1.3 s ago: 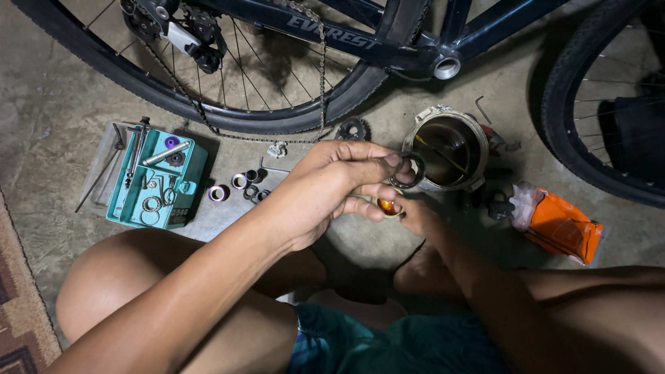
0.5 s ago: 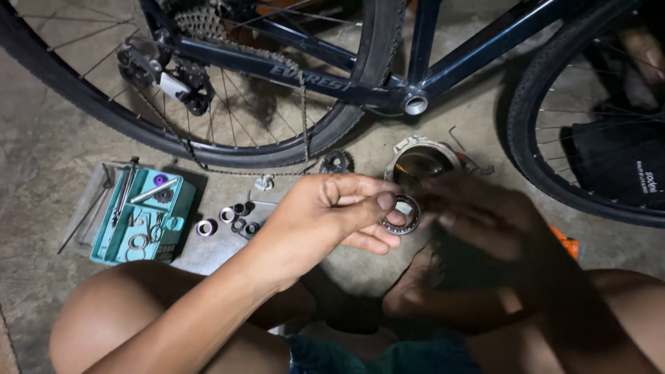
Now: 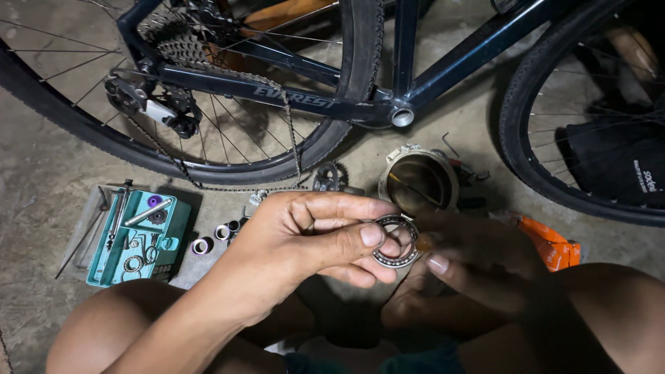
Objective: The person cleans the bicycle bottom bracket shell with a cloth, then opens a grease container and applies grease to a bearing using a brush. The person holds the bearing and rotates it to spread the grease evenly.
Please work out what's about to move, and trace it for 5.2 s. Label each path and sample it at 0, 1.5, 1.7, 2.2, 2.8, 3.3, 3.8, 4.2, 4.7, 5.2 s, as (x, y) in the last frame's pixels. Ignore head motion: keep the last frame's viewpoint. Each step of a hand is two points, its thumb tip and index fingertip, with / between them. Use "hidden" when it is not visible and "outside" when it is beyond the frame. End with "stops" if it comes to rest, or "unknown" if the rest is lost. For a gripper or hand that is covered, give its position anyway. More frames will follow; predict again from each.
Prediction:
metal ring ball bearing: (395, 241) (387, 233) (386, 227) (381, 225) (385, 219) (376, 209) (372, 206) (383, 220) (403, 263) (399, 272)
left hand: (371, 233)/(392, 216) (365, 227)/(382, 206) (364, 224)/(379, 201) (357, 223)/(373, 199) (361, 219)/(378, 189) (356, 214)/(368, 180) (358, 212)/(367, 181) (357, 221)/(376, 189) (375, 252)/(376, 214) (370, 257)/(371, 217)
right hand: (443, 262)/(416, 257) (436, 241)/(415, 226) (432, 239)/(411, 227) (450, 244)/(430, 232) (403, 290)/(409, 237) (417, 247)/(422, 202) (398, 275)/(401, 219) (446, 229)/(439, 220) (429, 252)/(412, 230) (441, 252)/(434, 217)

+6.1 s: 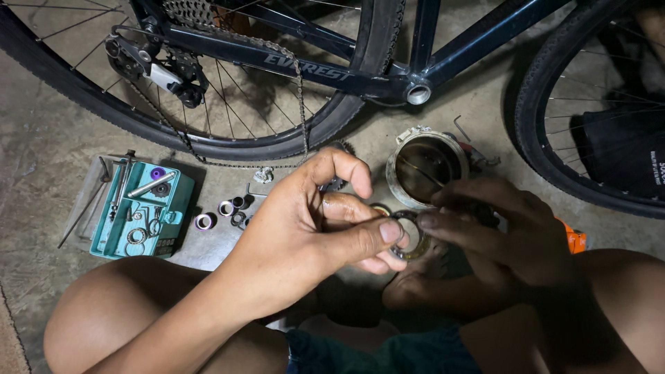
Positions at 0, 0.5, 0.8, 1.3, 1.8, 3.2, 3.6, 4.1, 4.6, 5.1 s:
metal ring ball bearing: (408, 235) (405, 220) (414, 243) (412, 236) (399, 220) (390, 205) (384, 193) (375, 171) (383, 179) (374, 178)
left hand: (386, 227)/(367, 197) (380, 215)/(352, 196) (387, 230)/(359, 215) (385, 223)/(356, 210) (379, 208)/(346, 203) (376, 201)/(338, 192) (365, 190)/(327, 183) (351, 175)/(347, 151) (373, 193)/(377, 158) (374, 204)/(377, 166)
right hand: (412, 289)/(428, 219) (459, 242)/(454, 221) (400, 295)/(442, 215) (391, 308)/(422, 207) (438, 204)/(408, 193) (407, 307)/(417, 201) (408, 298)/(407, 202) (412, 303)/(426, 209) (396, 231)/(392, 231) (394, 231)/(394, 231)

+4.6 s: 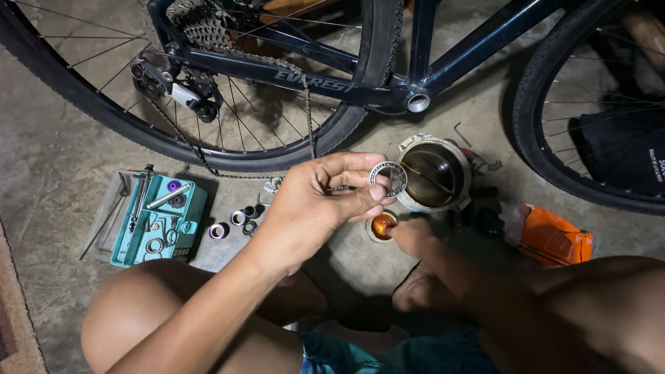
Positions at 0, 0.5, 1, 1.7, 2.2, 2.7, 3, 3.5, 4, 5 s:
metal ring ball bearing: (388, 180) (379, 179) (384, 174) (379, 185) (392, 189) (407, 196) (410, 197) (410, 202) (413, 205) (414, 198)
left hand: (379, 192)/(382, 162) (379, 201)/(382, 168) (361, 178)/(378, 165) (366, 189)/(386, 162) (378, 206)/(398, 164) (384, 215)/(409, 165) (388, 215)/(411, 165) (391, 225)/(414, 174) (386, 229)/(415, 176) (399, 229)/(413, 168)
right hand: (401, 237)/(398, 238) (399, 238)/(399, 238) (398, 240)/(397, 240) (396, 215)/(392, 208) (440, 210)/(419, 189) (413, 294)/(451, 208) (406, 292)/(448, 200) (411, 272)/(443, 195) (410, 292)/(449, 180) (415, 283)/(435, 224)

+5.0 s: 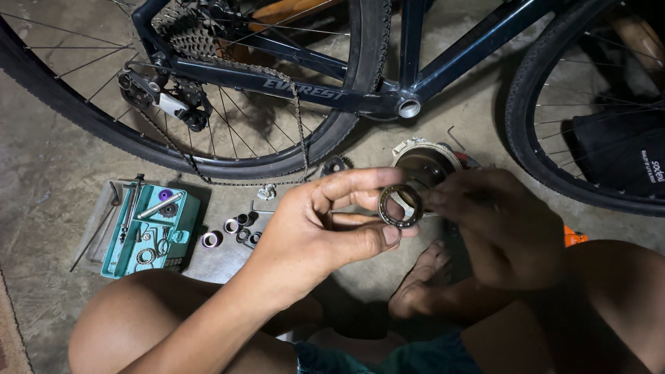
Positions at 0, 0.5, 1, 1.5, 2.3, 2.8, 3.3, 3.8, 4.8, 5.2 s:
metal ring ball bearing: (401, 206) (396, 198) (392, 192) (389, 189) (406, 207) (420, 219) (409, 209) (396, 204) (375, 178) (387, 181)
left hand: (387, 238)/(400, 176) (389, 232)/(393, 176) (388, 229)/(389, 170) (387, 225)/(382, 165) (390, 211)/(401, 188) (397, 225)/(407, 211) (380, 210)/(398, 199) (370, 199)/(387, 194) (356, 175)/(368, 172) (369, 185)/(381, 176)
right hand: (405, 292)/(421, 234) (413, 262)/(423, 197) (405, 272)/(438, 191) (404, 304)/(420, 251) (437, 205)/(429, 154) (444, 202)/(435, 164) (415, 290)/(445, 185) (413, 258)/(424, 176) (391, 271)/(380, 233) (392, 245)/(391, 240)

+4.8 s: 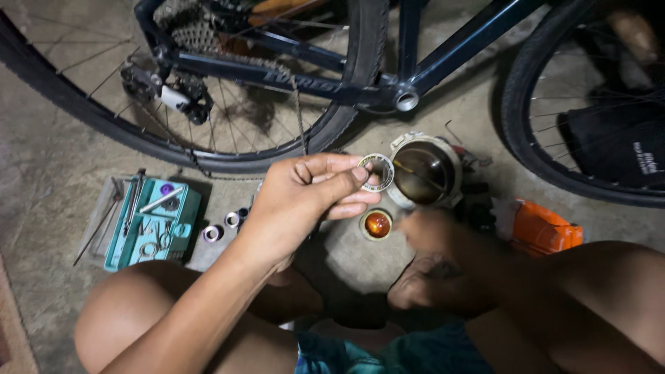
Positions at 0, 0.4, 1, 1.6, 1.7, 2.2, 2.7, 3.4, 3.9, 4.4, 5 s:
metal ring ball bearing: (375, 172) (387, 176) (388, 176) (388, 180) (386, 182) (397, 189) (398, 189) (393, 190) (388, 186) (392, 190) (398, 197)
left hand: (357, 170)/(369, 167) (370, 179)/(381, 171) (365, 182)/(379, 165) (369, 182)/(382, 170) (365, 183)/(380, 174) (376, 188)/(387, 183) (373, 188)/(386, 179) (374, 190)/(381, 185) (371, 187)/(379, 181) (373, 189)/(384, 184) (376, 196)/(388, 187)
right hand: (391, 266)/(380, 229) (392, 242)/(391, 238) (391, 236)/(387, 236) (404, 229)/(393, 231) (411, 207)/(403, 207) (413, 283)/(417, 183) (403, 296)/(414, 202) (402, 292)/(418, 184) (398, 296)/(407, 230) (394, 300)/(420, 193) (382, 286)/(419, 186)

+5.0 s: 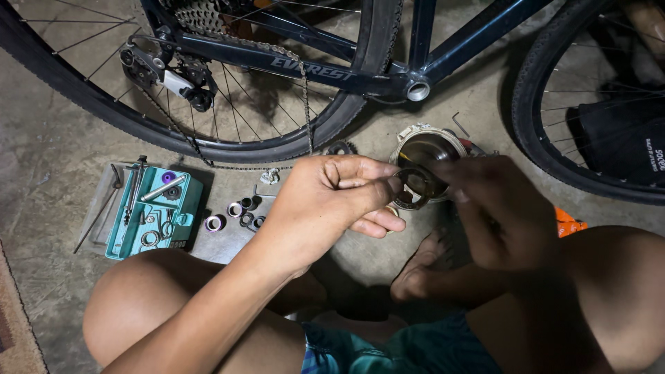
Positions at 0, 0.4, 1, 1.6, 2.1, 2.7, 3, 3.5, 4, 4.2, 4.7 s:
metal ring ball bearing: (412, 189) (408, 191) (414, 191) (413, 194) (413, 198) (423, 212) (421, 211) (417, 207) (427, 186) (426, 189) (417, 202)
left hand: (389, 188)/(400, 179) (387, 187)/(399, 180) (389, 190)/(404, 182) (393, 191)/(403, 182) (385, 199)/(404, 184) (395, 208)/(410, 205) (396, 208)/(410, 205) (393, 206)/(410, 202) (398, 202)/(414, 183) (403, 207)/(415, 193) (390, 197)/(404, 194)
right hand: (394, 280)/(439, 177) (404, 286)/(419, 223) (404, 287)/(440, 183) (418, 239)/(441, 179) (408, 298)/(462, 207) (402, 294)/(438, 184) (402, 294)/(452, 180) (456, 228)/(441, 206) (459, 209)/(474, 167) (458, 199)/(475, 146) (428, 254)/(457, 154)

